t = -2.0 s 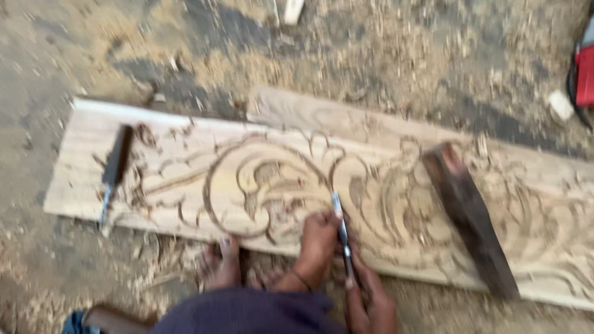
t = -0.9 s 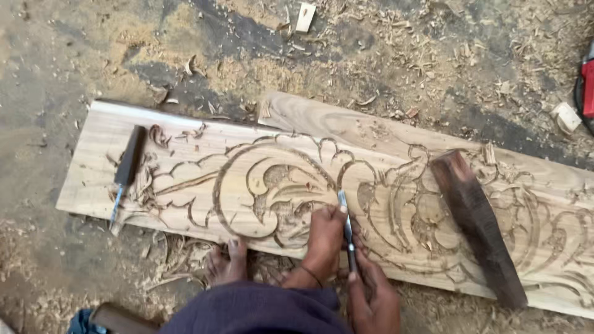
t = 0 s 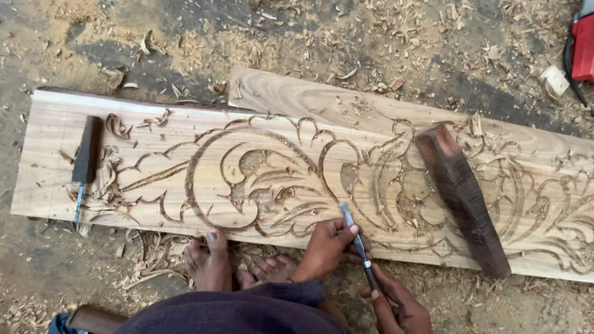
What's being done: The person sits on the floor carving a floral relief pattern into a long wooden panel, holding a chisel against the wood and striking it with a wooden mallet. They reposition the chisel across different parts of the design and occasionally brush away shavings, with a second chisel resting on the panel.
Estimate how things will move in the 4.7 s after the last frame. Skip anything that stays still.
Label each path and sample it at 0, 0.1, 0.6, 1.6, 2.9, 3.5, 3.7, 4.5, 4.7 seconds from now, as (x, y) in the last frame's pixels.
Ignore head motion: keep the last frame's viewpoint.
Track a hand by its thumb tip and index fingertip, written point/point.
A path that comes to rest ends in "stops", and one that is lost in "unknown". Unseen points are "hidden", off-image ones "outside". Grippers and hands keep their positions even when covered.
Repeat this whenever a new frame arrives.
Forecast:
chisel with round brown handle and long steel blade: (366, 260) (364, 260) (357, 248) (348, 238) (327, 217) (373, 210) (362, 190) (310, 95) (279, 115)
dark wooden club mallet: (462, 199) (462, 199) (462, 199) (462, 199) (462, 199) (462, 199) (462, 199) (462, 199) (459, 214)
left hand: (355, 226)/(360, 233) (354, 226)/(359, 232) (345, 216)/(351, 223) (337, 205)/(342, 216) (327, 184)/(333, 195) (331, 166)/(335, 151) (322, 159)/(336, 136) (323, 67)/(316, 56) (259, 83)/(266, 96)
right hand: (377, 295)/(377, 272) (376, 294)/(376, 269) (369, 284)/(368, 259) (358, 273)/(358, 248) (323, 250)/(322, 229) (370, 236)/(377, 210) (455, 218)/(463, 188) (439, 116)/(453, 99) (447, 220)/(462, 189)

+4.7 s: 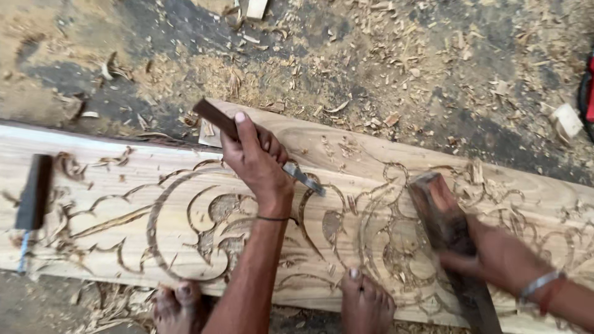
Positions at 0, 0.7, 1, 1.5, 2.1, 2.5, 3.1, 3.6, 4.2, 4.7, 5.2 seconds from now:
chisel with round brown handle and long steel blade: (261, 148) (249, 163) (250, 164) (258, 160) (272, 146) (289, 134) (308, 132) (306, 136) (280, 135) (288, 138) (318, 132)
dark wooden club mallet: (455, 252) (247, 56) (238, 64) (246, 43) (303, 42) (240, 22) hidden hidden (296, 24) (308, 45) (355, 47)
left hand: (238, 114)/(248, 127) (238, 135)/(202, 132) (236, 135)/(195, 131) (250, 132)/(215, 121) (268, 118)/(265, 111) (294, 105)/(292, 101) (315, 102)/(318, 107) (303, 94)/(307, 112) (278, 102)/(280, 105) (286, 102)/(288, 110) (328, 101)/(328, 112)
right hand: (441, 259)/(460, 224) (354, 290)/(357, 288) (351, 286)/(355, 283) (350, 285)/(353, 286) (345, 289)/(349, 288) (341, 292)/(345, 288) (332, 297)/(335, 290) (331, 293)/(337, 290) (328, 297)/(333, 291) (331, 292)/(336, 292) (328, 297)/(332, 290)

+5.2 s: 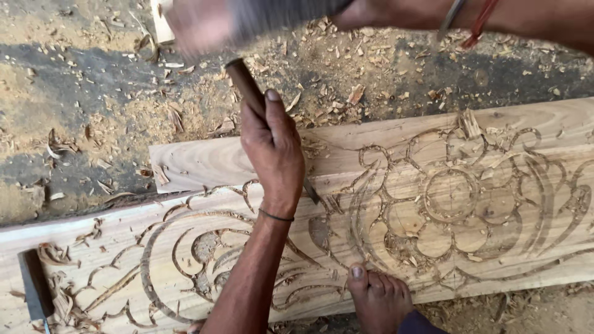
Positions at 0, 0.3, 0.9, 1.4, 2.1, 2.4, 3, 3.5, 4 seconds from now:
chisel with round brown handle and long steel blade: (275, 132) (290, 126) (302, 125) (312, 127) (315, 135) (318, 150) (311, 198) (296, 217) (276, 200)
dark wooden club mallet: (306, 9) (330, 8) (393, 4) (417, 15) (449, 13) (479, 12) (540, 126) (491, 180) (526, 156)
left hand: (272, 96)/(280, 106) (292, 90)/(298, 99) (311, 87)/(315, 101) (324, 90)/(326, 105) (327, 102)/(325, 113) (329, 119)/(324, 123) (326, 166)/(315, 168) (312, 204)/(314, 201) (267, 184)/(273, 181)
right hand: (356, 278)/(358, 271) (354, 279)/(356, 271) (352, 270)/(359, 270) (351, 270)/(356, 264) (354, 264)/(362, 261) (350, 254)/(358, 251) (458, 159)/(433, 108) (430, 192)/(398, 175) (458, 164)/(516, 81)

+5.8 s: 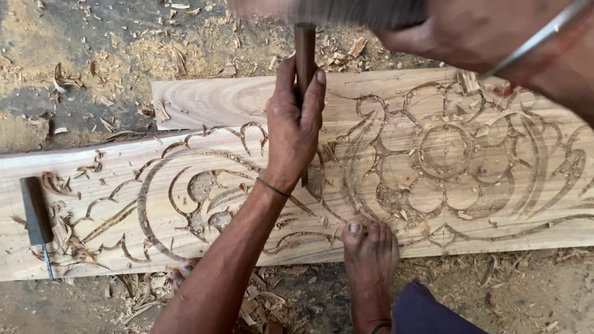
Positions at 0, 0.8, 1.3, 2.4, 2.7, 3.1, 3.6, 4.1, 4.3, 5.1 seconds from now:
chisel with round brown handle and long steel blade: (304, 104) (286, 119) (282, 124) (290, 130) (292, 134) (295, 137) (297, 143) (282, 140) (295, 137) (299, 149)
dark wooden club mallet: hidden hidden (362, 9) (365, 16) outside outside (375, 32) (476, 23) (419, 20) (360, 35)
left hand: (319, 77)/(312, 65) (291, 91)/(282, 82) (284, 98)/(274, 90) (290, 102)/(280, 96) (293, 105)/(287, 100) (296, 107)/(289, 101) (297, 114)/(288, 104) (274, 105)/(276, 106) (295, 104)/(294, 103) (299, 125)/(297, 118)

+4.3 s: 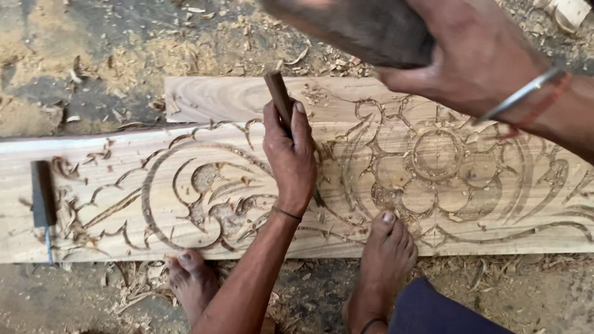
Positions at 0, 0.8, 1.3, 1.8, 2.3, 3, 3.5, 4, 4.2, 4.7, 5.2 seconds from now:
chisel with round brown handle and long steel blade: (296, 138) (299, 150) (294, 159) (295, 154) (299, 159) (298, 171) (297, 172) (293, 177) (295, 181) (265, 177) (271, 171)
dark wooden club mallet: (413, 35) (362, 48) (367, 49) (370, 51) (373, 53) (355, 61) (404, 65) (370, 68) (365, 77) (407, 95) (453, 158)
left hand: (297, 108)/(297, 107) (300, 127)/(299, 121) (289, 132)/(290, 131) (295, 128)/(296, 123) (300, 135)/(297, 127) (295, 145)/(288, 135) (292, 149)/(284, 141) (288, 154)/(276, 144) (287, 159)/(277, 150) (254, 156)/(244, 148) (259, 149)/(257, 140)
right hand: (385, 80)/outside (346, 40)/(302, 30) (347, 68)/(294, 26) unknown

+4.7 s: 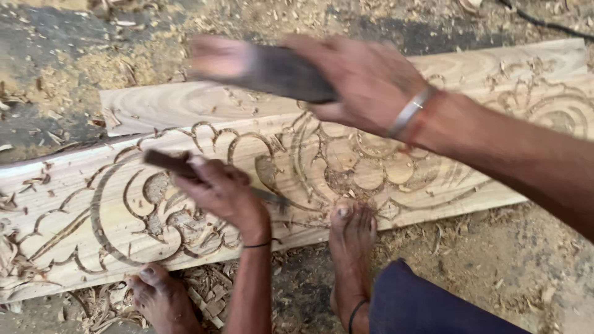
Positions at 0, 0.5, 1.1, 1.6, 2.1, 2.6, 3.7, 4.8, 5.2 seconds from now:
chisel with round brown handle and long steel blade: (218, 179) (223, 172) (223, 140) (306, 188) (305, 227) (316, 234) (303, 232) (289, 225) (283, 216)
dark wooden club mallet: (339, 82) (397, 138) (389, 138) stops
left hand: (201, 159)/(194, 153) (207, 151)/(207, 144) (237, 114)/(231, 91) (327, 189)/(331, 181) (282, 192)/(292, 200) (284, 200)/(296, 204) (271, 181)/(278, 193) (266, 167)/(269, 186) (266, 160)/(270, 181)
right hand: (310, 111)/(283, 47) (374, 145)/(379, 111) (363, 105)/(365, 50) (340, 203)/(338, 187) (332, 253)/(326, 230) (340, 258)/(330, 234) (318, 249)/(312, 227) (299, 247)/(298, 228) (290, 243)/(288, 222)

